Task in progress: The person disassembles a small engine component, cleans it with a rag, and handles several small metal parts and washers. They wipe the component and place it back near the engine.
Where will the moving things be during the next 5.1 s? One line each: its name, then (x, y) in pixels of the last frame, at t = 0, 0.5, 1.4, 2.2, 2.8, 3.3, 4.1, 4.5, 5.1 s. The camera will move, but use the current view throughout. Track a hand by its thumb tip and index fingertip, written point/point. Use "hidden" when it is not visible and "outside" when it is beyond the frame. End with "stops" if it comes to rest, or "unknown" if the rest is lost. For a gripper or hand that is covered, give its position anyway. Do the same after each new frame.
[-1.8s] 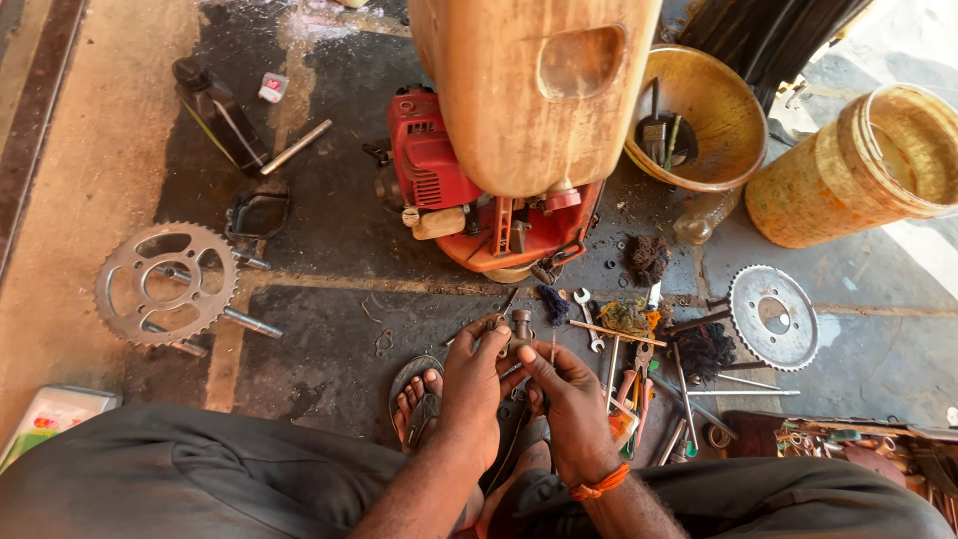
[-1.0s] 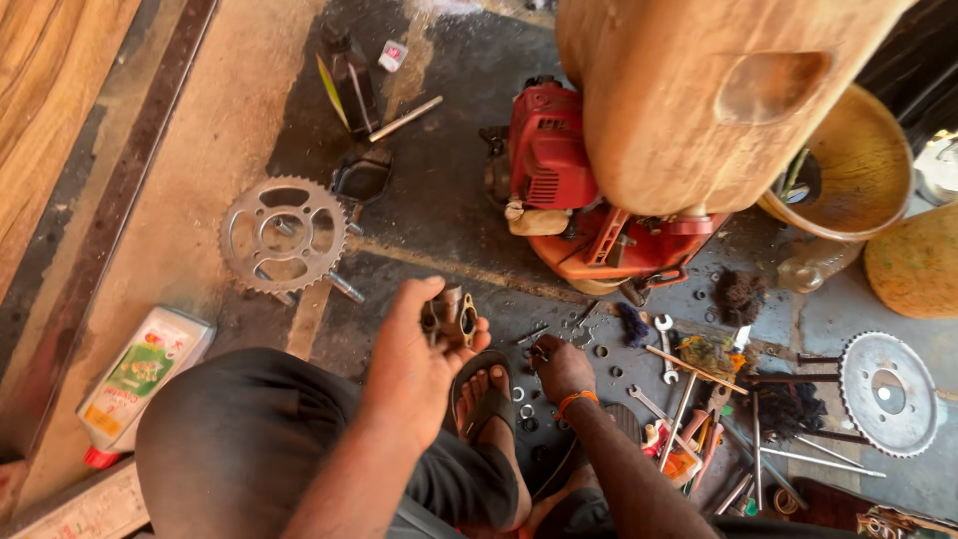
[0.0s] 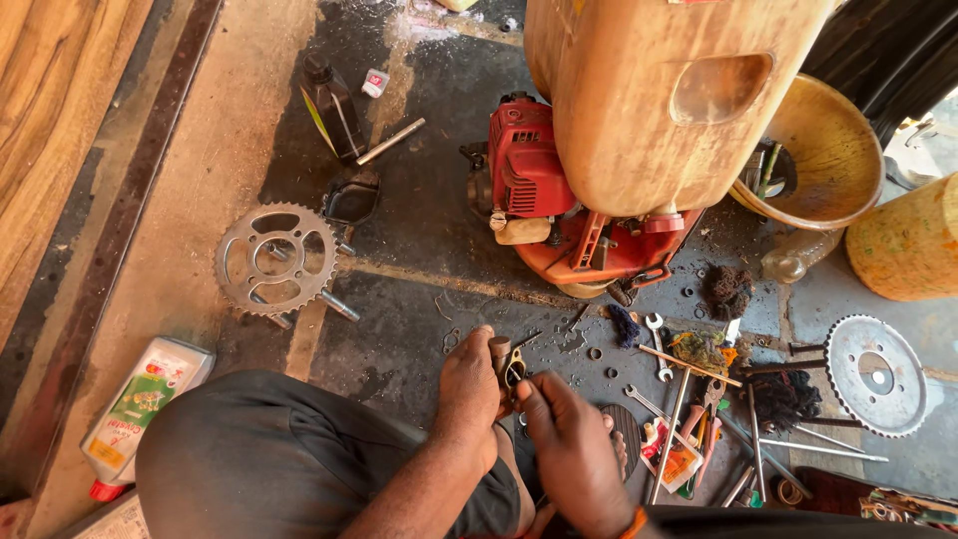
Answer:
brass pump housing: (507, 364) (511, 359) (514, 357) (505, 359) (503, 349) (501, 353) (485, 353) (488, 347) (479, 337)
small green-handled screwdriver: (522, 383) (518, 383) (534, 386) (524, 384) (567, 372) (568, 375) (564, 381) (564, 382) (542, 375)
brass spacer ring: hidden hidden hidden (509, 366) (555, 349) (557, 348) (552, 358) (552, 358) (509, 327)
left hand: (482, 330)/(501, 349) (488, 328)/(506, 347) (490, 310)/(508, 344) (481, 318)/(506, 346) (484, 306)/(501, 331) (485, 311)/(503, 331) (476, 310)/(488, 334) (472, 312)/(490, 332) (453, 306)/(473, 328)
right hand: (525, 390)/(523, 407) (525, 383)/(535, 396) (540, 394)/(543, 393) (527, 399)/(537, 388) (572, 371)/(567, 355) (579, 366)/(568, 351) (571, 374)/(564, 360) (572, 373)/(564, 361) (537, 347)/(530, 349)

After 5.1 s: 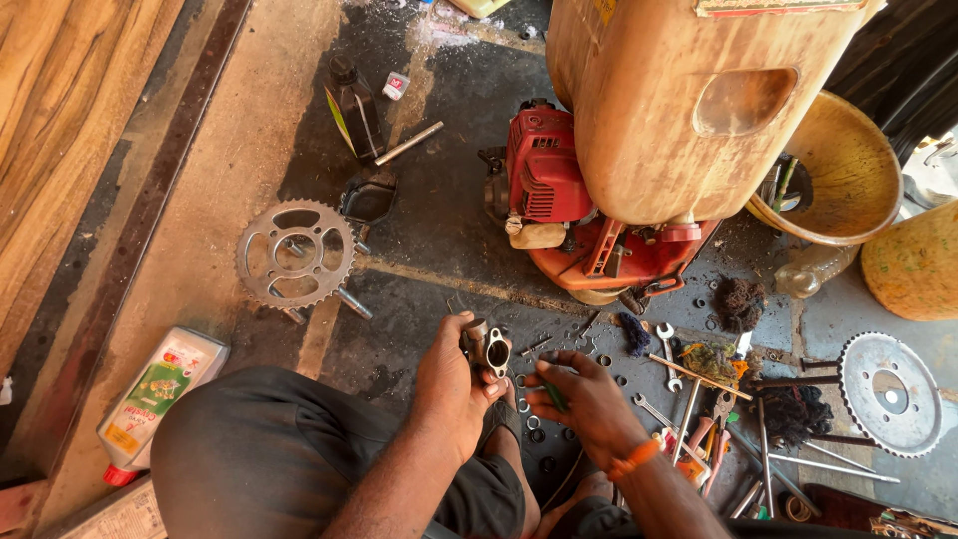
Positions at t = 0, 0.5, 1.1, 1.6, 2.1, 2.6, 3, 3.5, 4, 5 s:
brass pump housing: (489, 347) (486, 346) (493, 358) (498, 366) (485, 363) (476, 360) (477, 360) (477, 366) stops
small green-handled screwdriver: (551, 389) (524, 388) (506, 398) (525, 417) (511, 395) (500, 381) (500, 381) (498, 386) (496, 385) (490, 388)
brass spacer ring: (521, 340) (485, 311) stops
left hand: (465, 315)/(484, 338) (467, 315)/(496, 337) (477, 323)/(492, 341) (473, 328)/(492, 341) (462, 329)/(482, 345) (453, 323)/(479, 339) (455, 322)/(479, 334) (454, 325)/(476, 343) (452, 327)/(476, 344) (449, 334)/(471, 347)
right hand: (546, 360)/(540, 362) (520, 410)/(509, 373) (492, 408)/(497, 371) (502, 412)/(529, 378) (515, 410)/(518, 404) (498, 388)/(506, 405) (502, 384)/(508, 407) (498, 394)/(505, 413) (495, 390)/(504, 416) (493, 398)/(499, 410)

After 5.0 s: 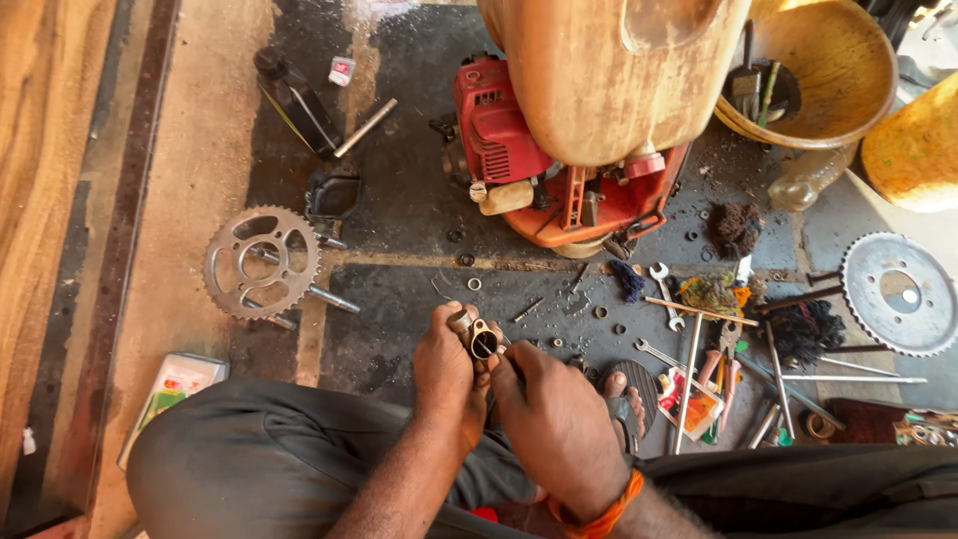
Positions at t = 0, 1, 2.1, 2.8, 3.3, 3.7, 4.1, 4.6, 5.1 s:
brass pump housing: (476, 337) (476, 330) (461, 334) (482, 349) (485, 354) (493, 353) (490, 356) (477, 358) (468, 350)
small green-handled screwdriver: (495, 356) (497, 348) (481, 355) (542, 390) (535, 384) (526, 376) (522, 382) (519, 397) (501, 389)
right hand: (499, 366)/(509, 375) (496, 352)/(508, 379) (479, 362)/(488, 369) (539, 398)/(547, 397) (514, 392)/(529, 360) (528, 395)/(536, 360) (525, 404)/(539, 378) (508, 406)/(513, 373) (492, 396)/(505, 383)

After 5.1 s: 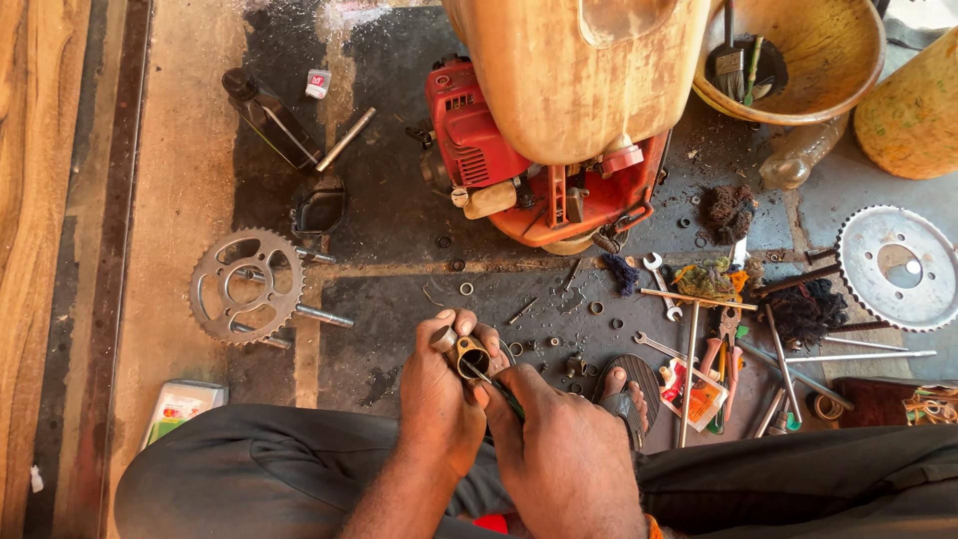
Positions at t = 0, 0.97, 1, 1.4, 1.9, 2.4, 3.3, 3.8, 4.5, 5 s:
brass pump housing: (465, 355) (481, 350) (482, 350) (474, 351) (408, 249) (357, 311) (380, 302) (489, 303) (537, 332) (542, 341)
small green-handled screwdriver: (501, 391) (518, 373) (519, 373) (506, 367) (706, 320) (688, 367) (658, 353) (649, 348) (659, 356) (662, 358)
left hand: (445, 313)/(464, 334) (448, 313)/(473, 326) (449, 313)/(473, 326) (443, 304)/(464, 324) (420, 229)/(408, 242) (368, 306)/(326, 297) (389, 310)/(344, 262) (464, 275)/(515, 251) (496, 280)/(531, 253) (507, 291)/(550, 275)
right hand: (492, 399)/(505, 384) (510, 382)/(528, 387) (510, 386)/(528, 389) (511, 368)/(512, 405) (723, 332)/(703, 357) (701, 390)/(683, 396) (674, 386)/(662, 388) (661, 353)/(648, 344) (662, 349)/(661, 341) (659, 348)/(661, 337)

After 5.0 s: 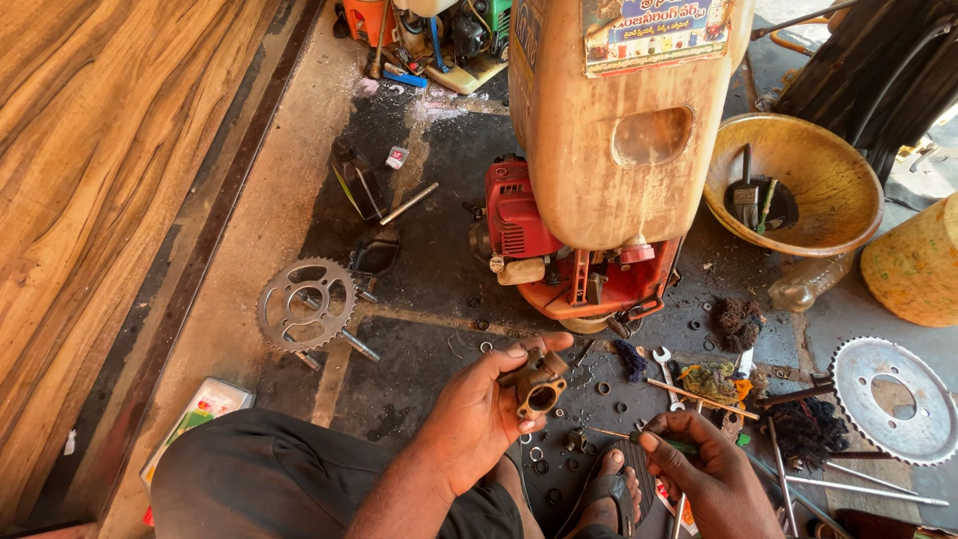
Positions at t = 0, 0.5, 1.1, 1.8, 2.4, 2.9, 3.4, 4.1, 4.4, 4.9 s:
brass pump housing: (537, 383) (530, 384) (542, 368) (437, 380) (430, 384) (427, 375) stops
small green-handled screwdriver: (647, 440) (645, 444) (638, 447) (665, 443) stops
yellow-green and orange rag: (714, 383) (714, 383) (714, 383) (714, 383) (714, 383) (715, 365) (576, 386) (586, 438) (612, 450) (564, 407)
left hand: (517, 350)/(557, 345) (513, 355)/(563, 348) (563, 406)/(526, 305) (439, 351)/(433, 361) (418, 373)/(417, 383) (525, 337)/(522, 339) (565, 340)/(582, 366) (579, 375)/(597, 387) (644, 417)/(662, 462) (540, 362)/(584, 387)
right hand: (651, 440)/(655, 432) (646, 441)/(652, 440) (642, 449)/(649, 448) (658, 449)/(671, 443) (709, 398)/(748, 373) (754, 337)/(760, 359) (574, 437)/(564, 398) (592, 492)/(592, 465) (691, 363)/(655, 352) (572, 421)/(573, 383)

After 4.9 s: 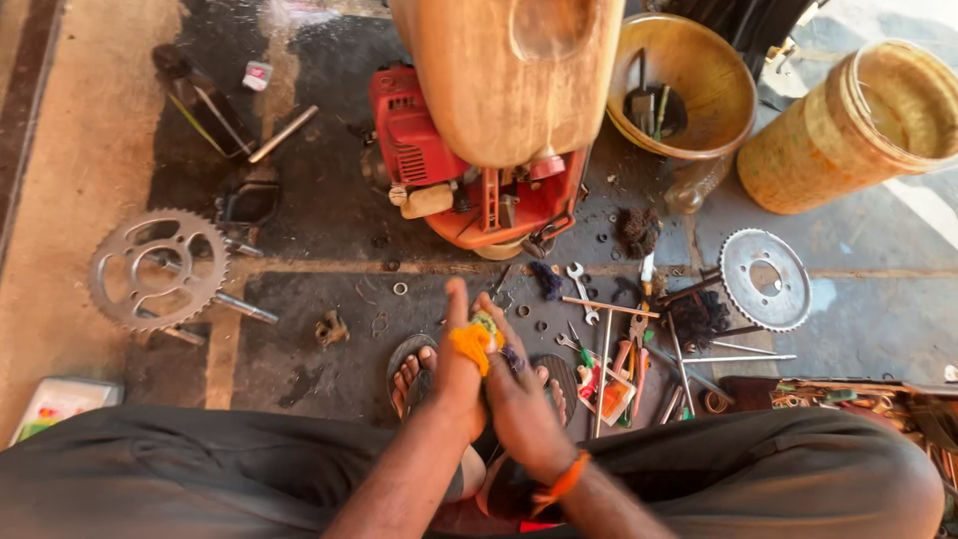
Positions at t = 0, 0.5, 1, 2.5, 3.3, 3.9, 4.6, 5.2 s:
yellow-green and orange rag: (479, 341) (508, 336) (531, 326) (574, 307) (617, 334) stops
left hand: (452, 296)/(499, 315) (484, 301)/(527, 323) (498, 266)/(525, 312) (497, 283)/(514, 285) outside/(67, 409) outside/(48, 335) outside (433, 284)/(423, 269)
right hand: (490, 350)/(488, 312) (519, 380)/(512, 345) (539, 329)/(514, 321) (565, 299)/(579, 291) (517, 340)/(528, 322) (519, 509)/(562, 506) (465, 358)/(468, 337) (491, 305)/(493, 282)

